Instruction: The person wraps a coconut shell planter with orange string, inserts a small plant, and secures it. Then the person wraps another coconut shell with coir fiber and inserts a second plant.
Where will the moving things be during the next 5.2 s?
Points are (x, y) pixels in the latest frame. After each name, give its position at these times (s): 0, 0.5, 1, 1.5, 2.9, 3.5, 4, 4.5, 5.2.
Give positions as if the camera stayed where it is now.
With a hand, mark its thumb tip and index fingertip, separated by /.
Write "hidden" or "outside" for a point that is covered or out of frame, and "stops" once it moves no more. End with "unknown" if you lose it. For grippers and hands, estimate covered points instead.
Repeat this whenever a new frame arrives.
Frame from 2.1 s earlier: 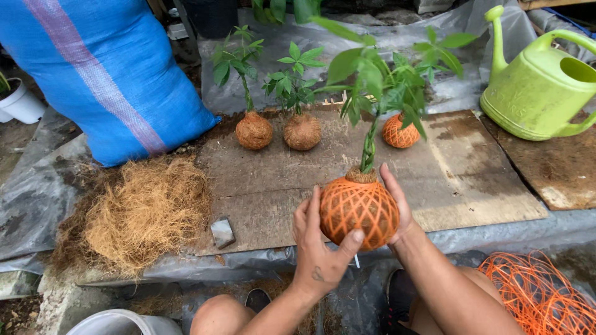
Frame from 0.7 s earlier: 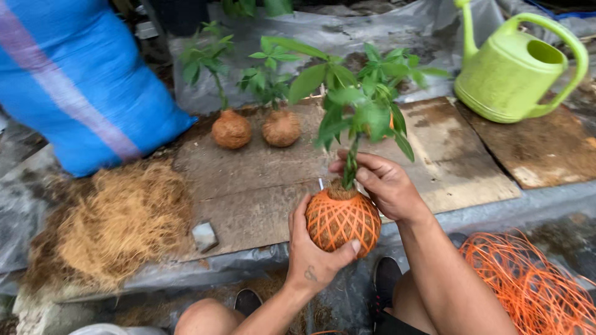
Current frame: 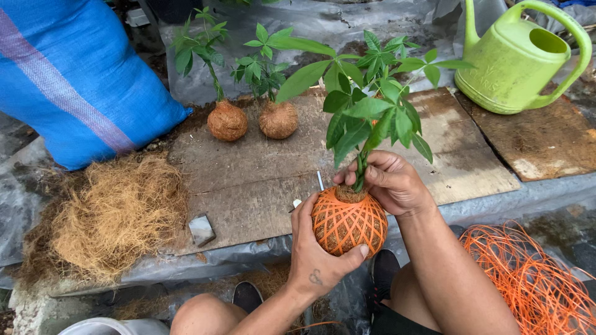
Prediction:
orange string-wrapped ball planter: (349, 222) (331, 208) (302, 195) (354, 210) (300, 201) (302, 196) (303, 204) (302, 206) (293, 189)
left hand: (362, 248)/(313, 195) (349, 231)/(292, 189) (328, 216)/(255, 185) (386, 278)/(368, 251) (274, 199)/(260, 177) (248, 186)/(268, 175) (258, 188)/(288, 184) (256, 190)/(292, 177) (238, 179)/(269, 173)
right hand: (370, 174)/(356, 169) (364, 162)/(342, 142) (328, 200)/(318, 160) (392, 147)/(331, 163) (316, 218)/(316, 162) (313, 207)/(317, 161) (313, 192)/(309, 167) (297, 164)/(300, 158) (287, 153)/(300, 141)

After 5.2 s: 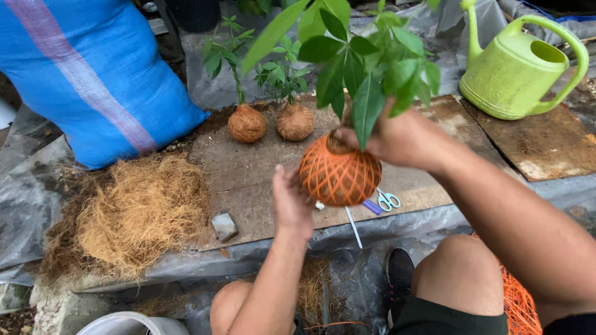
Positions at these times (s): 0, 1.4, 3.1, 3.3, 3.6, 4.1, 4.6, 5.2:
orange string-wrapped ball planter: (340, 171) (343, 117) (348, 118) stops
brown coir ball planter: (295, 122) (295, 122) (292, 122) (292, 122) (283, 124) (243, 181) (252, 187) (320, 215)
left hand: (279, 168)/(302, 165) (244, 219)/(256, 216) unknown
right hand: (339, 136)/(348, 127) (345, 101)/(346, 94) (281, 111)/(305, 99) (285, 111)/(302, 103) (284, 107)/(276, 102) (276, 184)/(278, 167) (326, 233)/(317, 222) (344, 181)/(323, 185)

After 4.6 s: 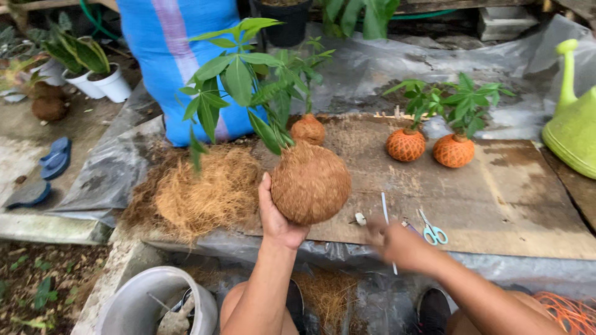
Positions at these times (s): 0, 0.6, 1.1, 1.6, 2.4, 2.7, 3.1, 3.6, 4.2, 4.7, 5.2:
brown coir ball planter: (310, 184) (362, 227) (365, 219) (374, 229) (364, 221) (358, 213) (363, 214) (362, 213) (366, 207) (365, 216) (366, 223)
left hand: (264, 175)/(298, 162) (315, 184)/(354, 189) (326, 202)/(352, 195) (326, 188)/(368, 196) (323, 195)/(356, 195) (316, 195)/(348, 188) (316, 191)/(352, 187) (320, 194)/(353, 189) (310, 197)/(336, 194) (322, 193)/(353, 190) (320, 193)/(348, 196)
right hand: (366, 245)/(359, 233) (394, 200)/(371, 200) (413, 181)/(377, 186) (400, 182)/(364, 193) (411, 181)/(369, 181) (414, 185)/(373, 184) (409, 181)/(372, 183) (416, 176)/(374, 178) (409, 180)/(373, 178) (410, 180)/(374, 183) (401, 187)/(376, 190)

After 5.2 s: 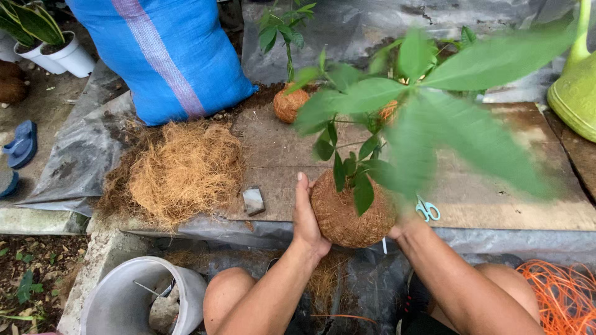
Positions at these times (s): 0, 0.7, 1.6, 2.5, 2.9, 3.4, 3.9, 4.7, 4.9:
brown coir ball planter: (352, 208) (349, 200) (353, 194) (350, 201) (350, 209) (352, 202) (343, 205) (343, 185) (348, 188)
left hand: (297, 180)/(331, 180) (298, 188)/(330, 175) (297, 181)/(328, 168) (292, 188)/(332, 179) (298, 183)/(327, 169) (301, 188)/(330, 178) (292, 178)/(335, 170) (293, 185)/(313, 165) (284, 180)/(318, 168)
right hand: (390, 168)/(362, 171) (402, 164)/(356, 160) (406, 160)/(361, 163) (394, 161)/(355, 163) (396, 159)/(345, 167) (400, 164)/(356, 164) (393, 167)/(347, 165) (399, 165)/(354, 162) (398, 161)/(359, 157)

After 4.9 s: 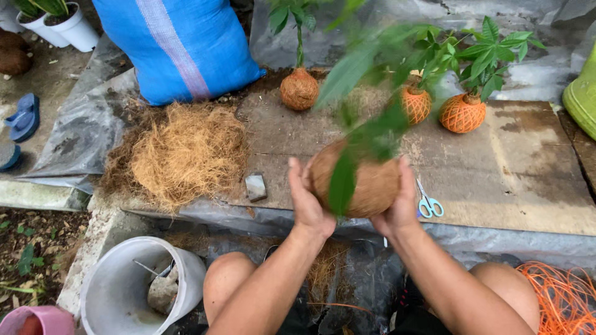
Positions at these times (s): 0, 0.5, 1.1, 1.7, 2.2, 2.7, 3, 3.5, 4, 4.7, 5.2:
brown coir ball planter: (355, 178) (353, 182) (353, 181) (356, 191) (353, 182) (350, 179) (353, 171) (343, 184) (360, 175) (349, 164) (285, 137)
left hand: (290, 166)/(325, 156) (307, 171)/(323, 160) (304, 168)/(328, 161) (295, 156)/(330, 154) (277, 166)/(311, 154) (279, 160)/(298, 148) (294, 162)/(326, 152) (300, 162)/(333, 161) (308, 152)/(325, 147) (298, 152)/(336, 147) (230, 142)/(280, 123)
right hand: (410, 153)/(368, 147) (407, 166)/(368, 160) (410, 156)/(371, 153) (393, 153)/(362, 152) (405, 152)/(354, 152) (399, 161)/(358, 157) (400, 158)/(373, 143) (396, 163)/(371, 156) (416, 145)/(364, 154) (378, 178)/(375, 134) (350, 205)/(340, 182)

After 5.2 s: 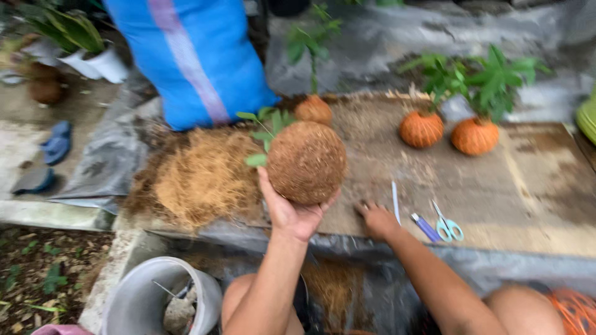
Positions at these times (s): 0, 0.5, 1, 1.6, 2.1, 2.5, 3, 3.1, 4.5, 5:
brown coir ball planter: (306, 163) (306, 158) (340, 171) (338, 172) (340, 171) (332, 174) (326, 175) (326, 176) (374, 183) (373, 180)
small white thread spool: hidden (373, 179) (406, 199) (400, 200) (404, 197) (397, 218) (410, 209) (397, 189) (434, 192) hidden
left hand: (256, 168)/(300, 149) (257, 164)/(299, 148) (294, 168)/(328, 156) (296, 168)/(325, 158) (296, 171)/(320, 155) (283, 172)/(319, 155) (275, 176)/(311, 157) (273, 175)/(309, 156) (370, 208)/(343, 162) (340, 184)/(337, 171)
right hand: (366, 226)/(355, 204) (361, 178)/(365, 176) (386, 192)/(389, 189) (381, 194)/(385, 193) (383, 191)/(386, 190) (375, 208)/(381, 204) (387, 193)/(390, 189) (385, 188)/(387, 187) (416, 172)/(384, 167) (410, 178)/(390, 162)

